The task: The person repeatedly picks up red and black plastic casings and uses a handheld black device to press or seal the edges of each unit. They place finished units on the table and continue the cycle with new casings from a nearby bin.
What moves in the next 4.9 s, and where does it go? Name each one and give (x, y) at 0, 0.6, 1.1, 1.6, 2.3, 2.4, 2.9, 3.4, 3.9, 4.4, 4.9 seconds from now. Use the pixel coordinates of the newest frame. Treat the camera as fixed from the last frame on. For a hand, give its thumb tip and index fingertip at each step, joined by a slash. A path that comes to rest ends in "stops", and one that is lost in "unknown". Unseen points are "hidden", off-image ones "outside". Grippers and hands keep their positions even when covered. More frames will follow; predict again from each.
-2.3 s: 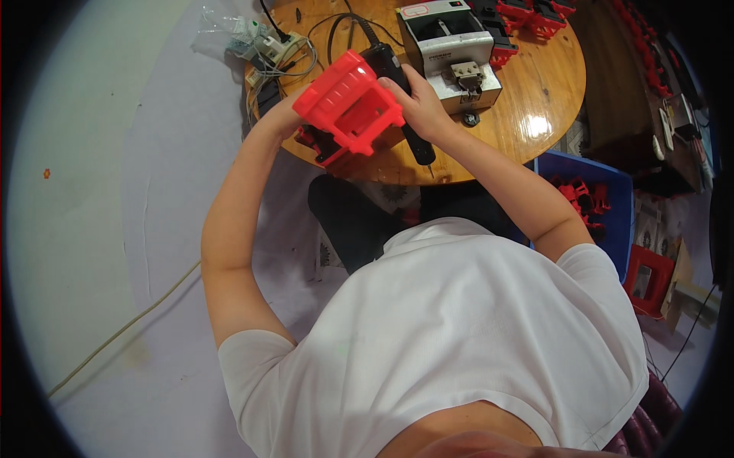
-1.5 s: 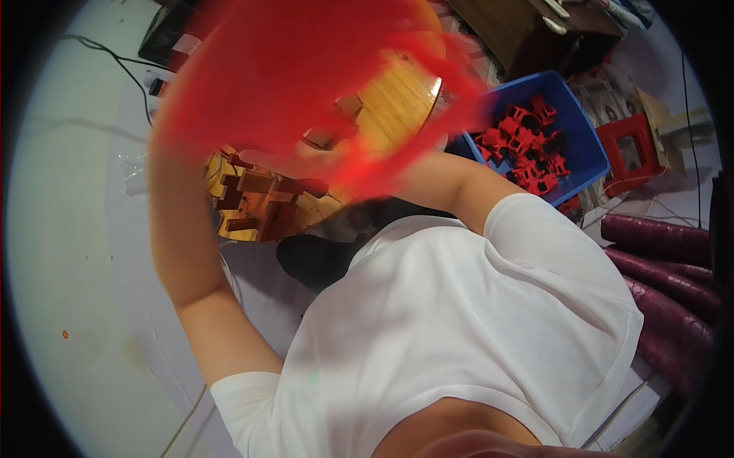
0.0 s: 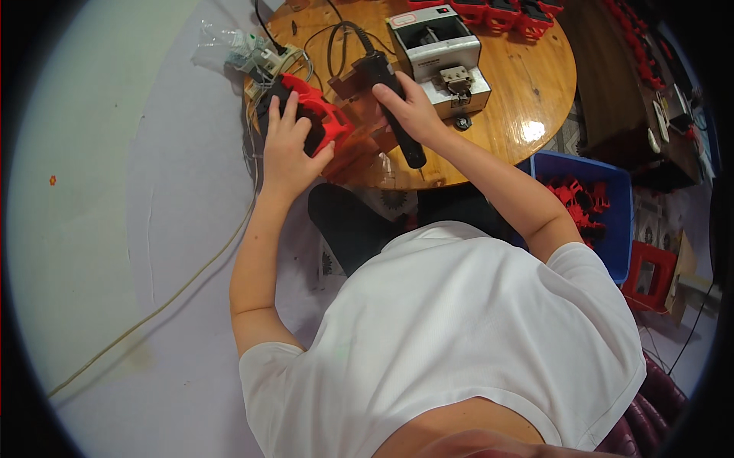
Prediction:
black electric screwdriver: (393, 105) (395, 106) (401, 98) (426, 103) (487, 32) (493, 40) (489, 39) (480, 43) (438, 50) (398, 55) (395, 58)
red and black plastic casing: (305, 116) (311, 122) (317, 119) (317, 119) (317, 119) (317, 119) (317, 119) (327, 139) (305, 132) (305, 132) (317, 140)
red and black plastic casing: hidden hidden outside outside (359, 84) (363, 86) (367, 96) stops
left hand: (328, 144)/(311, 127) (339, 158)/(324, 140) outside (415, 2)/outside (384, 116)/(367, 96) (393, 119)/(377, 96) (376, 111)/(366, 91) (346, 102)/(325, 81) (374, 99)/(345, 64) (383, 110)/(364, 73) (341, 97)/(324, 80)
right hand: (374, 86)/(380, 94) (376, 90)/(382, 93) (390, 115)/(389, 96) (429, 123)/(415, 106) outside outside (489, 22)/(494, 7) (477, 36)/(486, 12) outside (407, 5)/outside (406, 11)/outside

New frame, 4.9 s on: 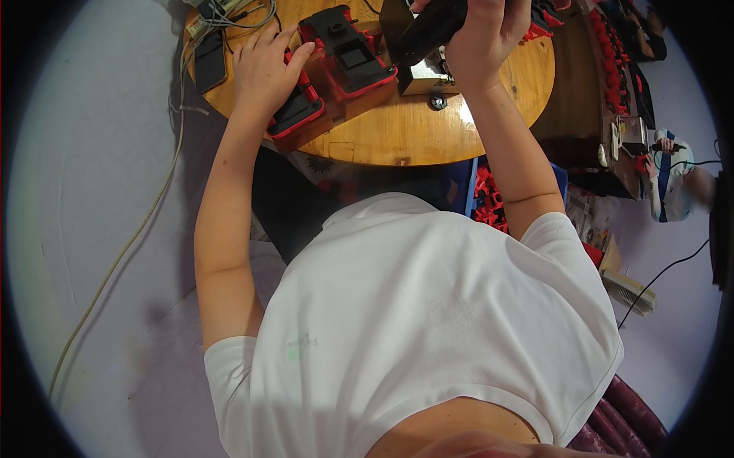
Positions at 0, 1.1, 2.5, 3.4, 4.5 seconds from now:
black electric screwdriver: (436, 23) (503, 39) (471, 41) (367, 45) (490, 42)
right hand: outside (521, 26)/(522, 5) outside outside (520, 18)/(520, 4)

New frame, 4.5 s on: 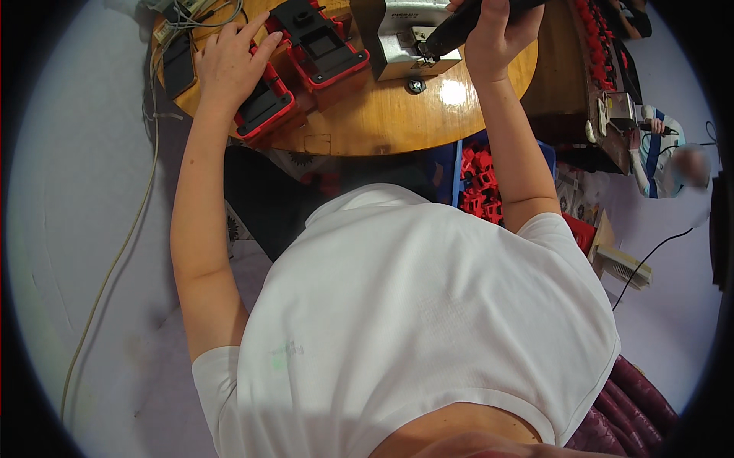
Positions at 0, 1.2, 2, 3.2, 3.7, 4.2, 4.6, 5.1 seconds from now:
black electric screwdriver: (468, 18) (438, 22) (240, 74) (447, 23) (214, 79) (176, 99) (459, 12) (466, 29)
red and black plastic casing: (259, 96) (261, 97) (266, 107) (261, 97) (266, 111) (253, 131) (260, 95) (257, 96)
left hand: (276, 38)/(264, 14) (276, 37)/(264, 14) (286, 26)/(274, 6) (276, 38)/(263, 15) (280, 8)/outside (264, 21)/outside (278, 37)/(267, 13) (275, 37)/(263, 14)
right hand: outside outside (220, 55)/outside outside outside (158, 136)/(151, 15) outside (497, 3)/outside

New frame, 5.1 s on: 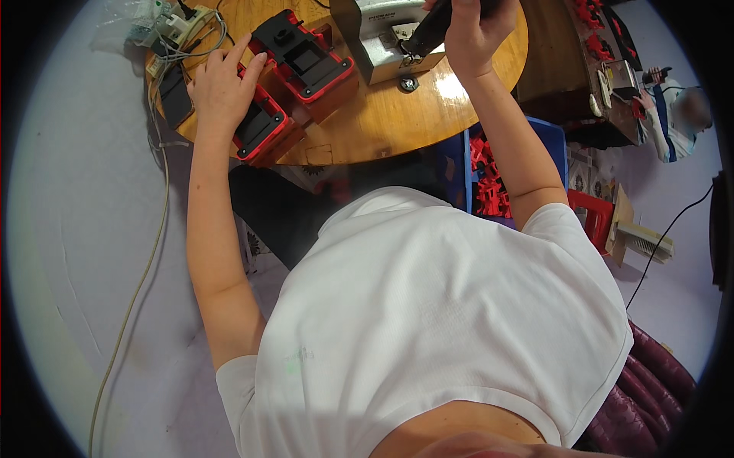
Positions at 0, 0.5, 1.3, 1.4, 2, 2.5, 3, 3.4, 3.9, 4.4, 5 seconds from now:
black electric screwdriver: (442, 21) (438, 18) (450, 9) outside (459, 6) outside outside outside outside (425, 5) (227, 7)
red and black plastic casing: (255, 117) (257, 120) (239, 109) (239, 109) (254, 118) (256, 119) (261, 116) (262, 119) (256, 115) (256, 115) (265, 117)
left hand: (262, 58)/(247, 37) (262, 60)/(248, 38) (398, 84)/(386, 54) (397, 85)/(384, 55) (251, 46)/(235, 32) (253, 61)/(243, 43) (255, 62)/(253, 40) (257, 61)/(254, 40) (255, 57)/(250, 36) (253, 58)/(244, 38) (261, 57)/(242, 41)

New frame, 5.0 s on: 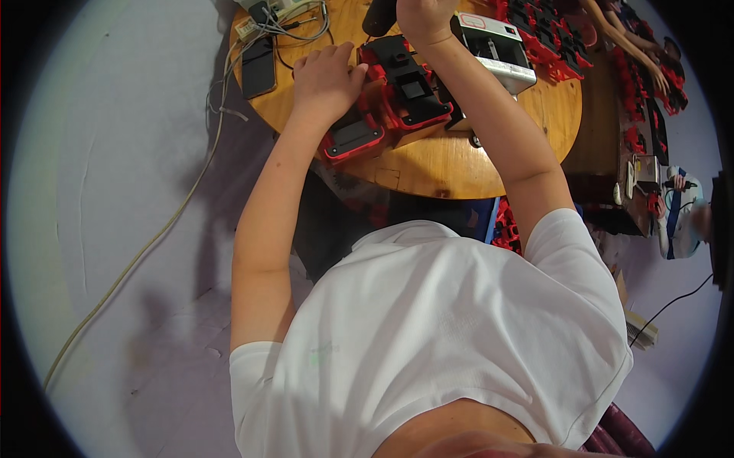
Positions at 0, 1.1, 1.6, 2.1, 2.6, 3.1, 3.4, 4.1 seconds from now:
black electric screwdriver: (382, 14) (552, 89) (476, 40) outside outside (379, 5) (534, 74) (554, 93)
red and black plastic casing: (346, 124) (336, 120) (330, 110) (341, 111) (343, 113) (340, 111) (331, 113) hidden
left hand: (362, 67)/(348, 44) (357, 66)/(339, 42) (348, 78)/(314, 62) (353, 78)/(314, 54) (356, 79)/(316, 55) (353, 79)/(320, 57) (346, 78)/(312, 54) unknown
right hand: outside (560, 77)/(570, 62) outside outside outside outside (558, 48)/(557, 36) (567, 76)/(567, 59)

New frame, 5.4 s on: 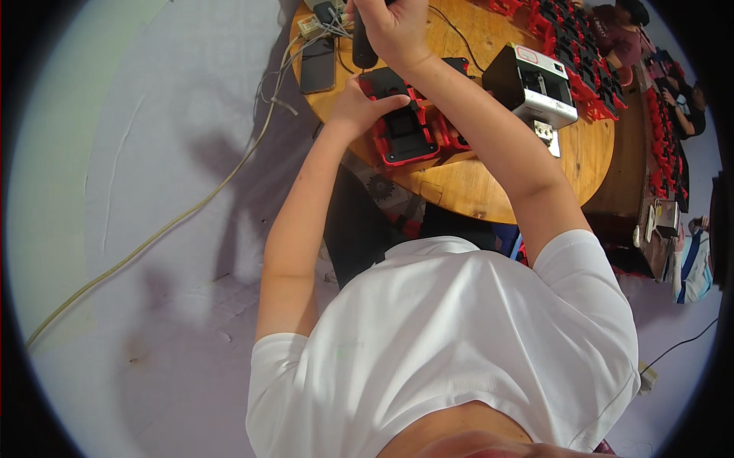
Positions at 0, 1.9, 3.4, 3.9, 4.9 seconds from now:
black electric screwdriver: (366, 32) hidden (462, 123) (500, 115) (531, 116)
red and black plastic casing: (396, 117) (610, 87) hidden hidden hidden
red and black plastic casing: (454, 109) (548, 145) hidden hidden hidden
red and black plastic casing: hidden hidden (584, 14) (394, 59) (396, 82)
left hand: (411, 104)/(369, 83) (648, 165)/(588, 145) (579, 28)/outside (416, 86)/(390, 59) (432, 150)/(442, 99)
right hand: outside (447, 116)/(466, 89) (451, 134)/(462, 103) (481, 111)/(494, 95) (511, 119)/(527, 100)

